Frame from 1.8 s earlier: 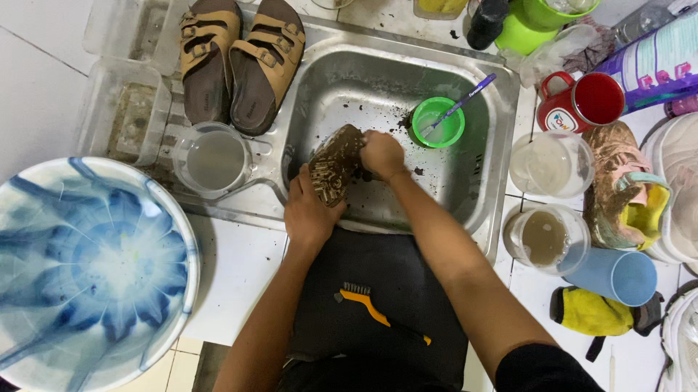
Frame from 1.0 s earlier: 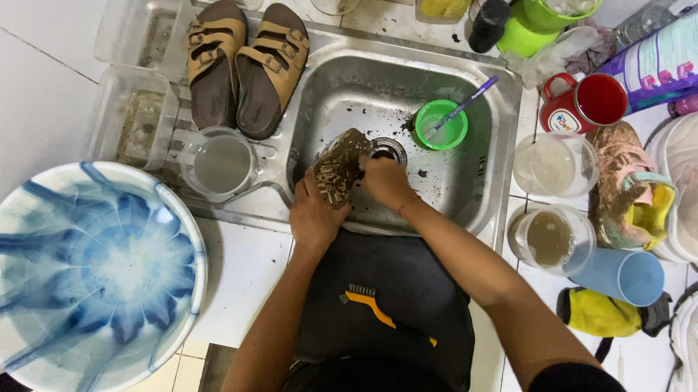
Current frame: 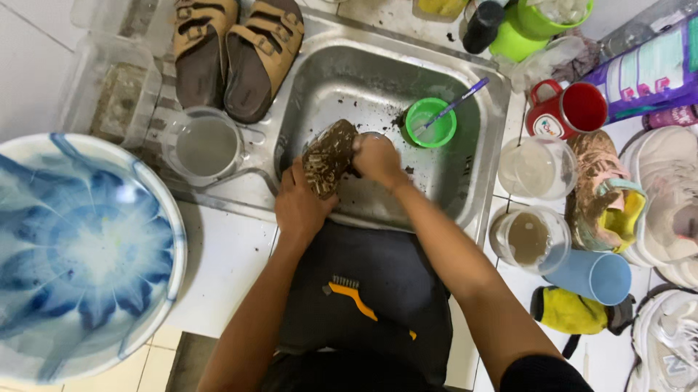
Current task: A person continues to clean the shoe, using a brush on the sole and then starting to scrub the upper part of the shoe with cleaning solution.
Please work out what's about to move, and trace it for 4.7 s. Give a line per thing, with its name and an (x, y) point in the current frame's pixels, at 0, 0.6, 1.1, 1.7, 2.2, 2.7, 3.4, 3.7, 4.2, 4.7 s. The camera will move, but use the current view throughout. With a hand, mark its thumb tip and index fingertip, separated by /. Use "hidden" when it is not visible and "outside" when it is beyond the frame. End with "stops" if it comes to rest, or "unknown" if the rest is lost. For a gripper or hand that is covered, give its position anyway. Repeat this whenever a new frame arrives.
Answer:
muddy pink child's sneaker: (328, 157) (330, 157) (331, 159) (331, 159) (331, 153) (318, 110) (308, 150) (350, 125) (341, 137) (343, 154)
thin metal pick tool: hidden hidden hidden hidden hidden (470, 213) (397, 276) (416, 299) stops
light blue plastic cup: (590, 275) (590, 275) (590, 275) (590, 275) (590, 275) (590, 275) (590, 275) (590, 275) (644, 278) (421, 133)
left hand: (335, 196)/(295, 161) (334, 198)/(294, 161) (335, 199)/(297, 161) (337, 199)/(297, 164) (333, 189)/(296, 148) (356, 88)/(372, 105) (338, 145)/(337, 142) (325, 125)/(322, 95) (334, 178)/(294, 118) (346, 182)/(313, 124)
right hand: (357, 152)/(358, 150) (355, 175)/(356, 177) (351, 176)/(358, 182) (350, 182)/(352, 174) (391, 179)/(387, 182) (482, 211)/(469, 219) (402, 286)/(404, 278) (532, 289)/(604, 339) (606, 270)/(692, 311) (419, 168)/(428, 102)

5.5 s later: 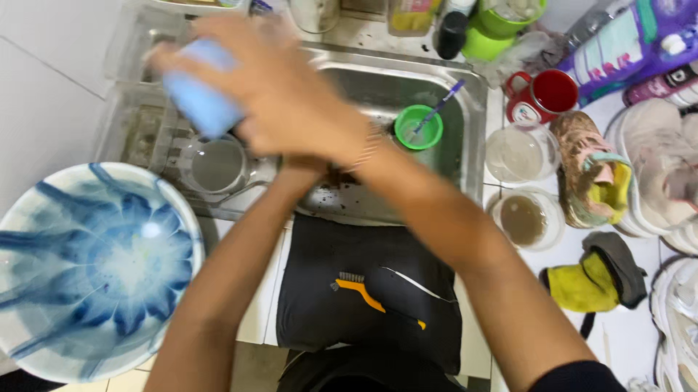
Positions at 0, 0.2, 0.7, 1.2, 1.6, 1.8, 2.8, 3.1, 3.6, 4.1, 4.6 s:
muddy pink child's sneaker: (340, 172) (313, 145) (293, 140) (316, 134) (316, 111) (316, 111) (334, 120) (339, 122) (333, 102) (308, 139) (293, 137)
light blue plastic cup: (204, 87) (146, 168) (108, 244) (264, 147) (379, 74) (372, 65) (361, 70) (368, 86) (421, 121) (82, 263) (103, 181)
left hand: (320, 143)/(326, 115) (352, 131)/(350, 121) (368, 134)/(357, 118) (346, 68)/(345, 101) (351, 84)/(357, 84) (354, 90)/(346, 82) (342, 98)/(326, 65) (345, 98)/(338, 78) (325, 96)/(326, 60) (302, 148)/(279, 130) (281, 153)/(252, 133)
right hand: (243, 120)/(155, 55) (178, 175)/(100, 182) (157, 257)/(72, 232) unknown

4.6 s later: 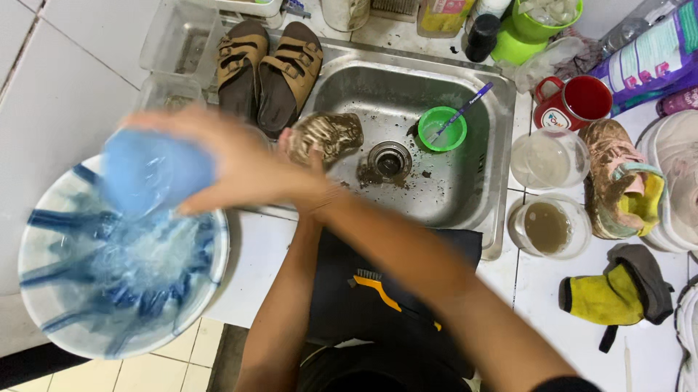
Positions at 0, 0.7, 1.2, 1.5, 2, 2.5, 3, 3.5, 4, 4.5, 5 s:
muddy pink child's sneaker: (326, 137) (292, 100) (281, 106) (296, 120) (357, 139) (359, 161) (348, 164) (347, 149) (335, 159) (335, 164) (336, 165)
light blue plastic cup: (156, 172) (376, 148) (387, 61) (424, 67) (645, 232) (628, 258) stops
orange and black brush: (393, 304) (393, 304) (393, 304) (393, 304) (393, 304) (393, 304) (390, 296) (399, 174) (365, 160) stops
left hand: (313, 152)/(285, 132) (273, 106)/(232, 88) (262, 113)/(223, 91) (283, 124)/(252, 98) (339, 137)/(329, 106) (340, 158)/(336, 130) (336, 137)/(337, 129) (354, 107)/(348, 116) (332, 165)/(315, 145) (333, 164)/(316, 149) (331, 169)/(315, 151)
right hand: (179, 217)/(134, 129) (380, 173)/(368, 122) (371, 85)/(387, 34) (404, 81)/(436, 36) (617, 251)/(694, 213) (601, 263)/(676, 268) (383, 306)/(390, 286) (387, 173)/(394, 180) (364, 164)/(367, 179) (362, 164)/(370, 170) (360, 164)/(374, 179)

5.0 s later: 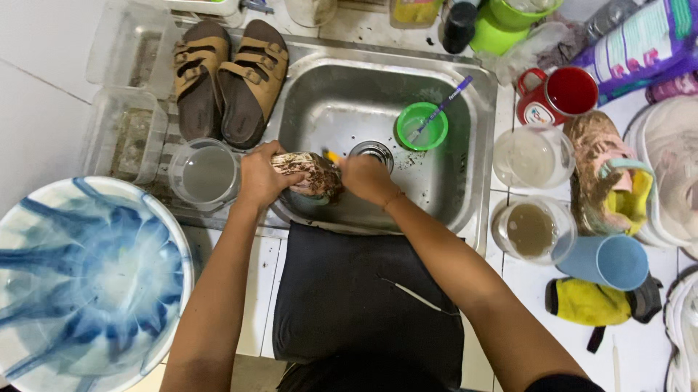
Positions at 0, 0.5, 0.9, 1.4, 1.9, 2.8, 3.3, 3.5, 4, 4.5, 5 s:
right hand: (335, 170)/(351, 184) (335, 171)/(343, 182) (328, 159)/(345, 177) (347, 164)/(361, 175) (345, 174)/(350, 180) (340, 171)/(355, 176) (340, 170)/(353, 173) (339, 167)/(351, 171) (335, 170)/(346, 169) (341, 168)/(351, 172) (338, 167)/(341, 174)

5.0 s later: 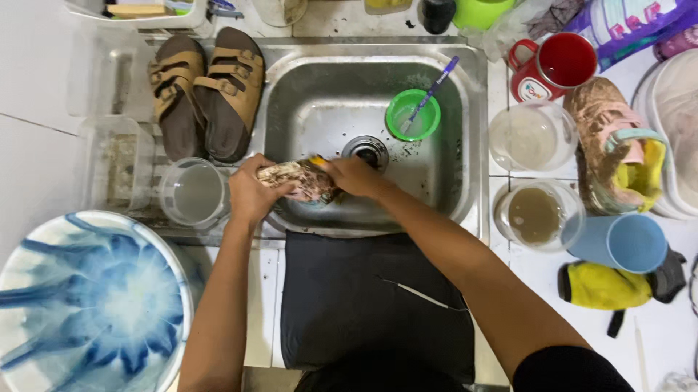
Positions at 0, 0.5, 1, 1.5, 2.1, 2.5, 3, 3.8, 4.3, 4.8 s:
orange and black brush: (323, 162) (333, 169) (321, 160) (315, 163) (329, 166) (327, 167) (325, 166) (373, 247) (384, 142) (384, 142)
right hand: (325, 172)/(331, 178) (330, 174)/(348, 185) (318, 167)/(331, 187) (313, 170)/(329, 176) (330, 175)/(340, 173) (328, 172)/(341, 178) (330, 174)/(341, 173) (367, 254)/(376, 245) (415, 308)/(424, 301) (443, 326)/(436, 318)

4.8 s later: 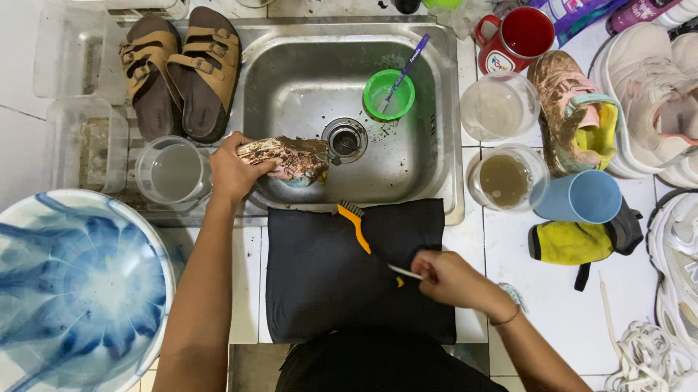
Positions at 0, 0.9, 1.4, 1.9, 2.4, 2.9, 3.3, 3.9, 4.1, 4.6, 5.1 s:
thin metal pick tool: (408, 272) (391, 156) (323, 153) (321, 162) (311, 162) (315, 162) (314, 162) (316, 164) (305, 163) (316, 162) hidden
right hand: (425, 286)/(418, 280) (399, 163)/(397, 168) (329, 160)/(337, 170) (326, 164)/(334, 176) (317, 161)/(319, 172) (319, 165)/(320, 172) (316, 167)/(318, 172) (315, 166)/(319, 172) (310, 169)/(313, 175) (314, 166)/(315, 171) (317, 170)/(317, 166)

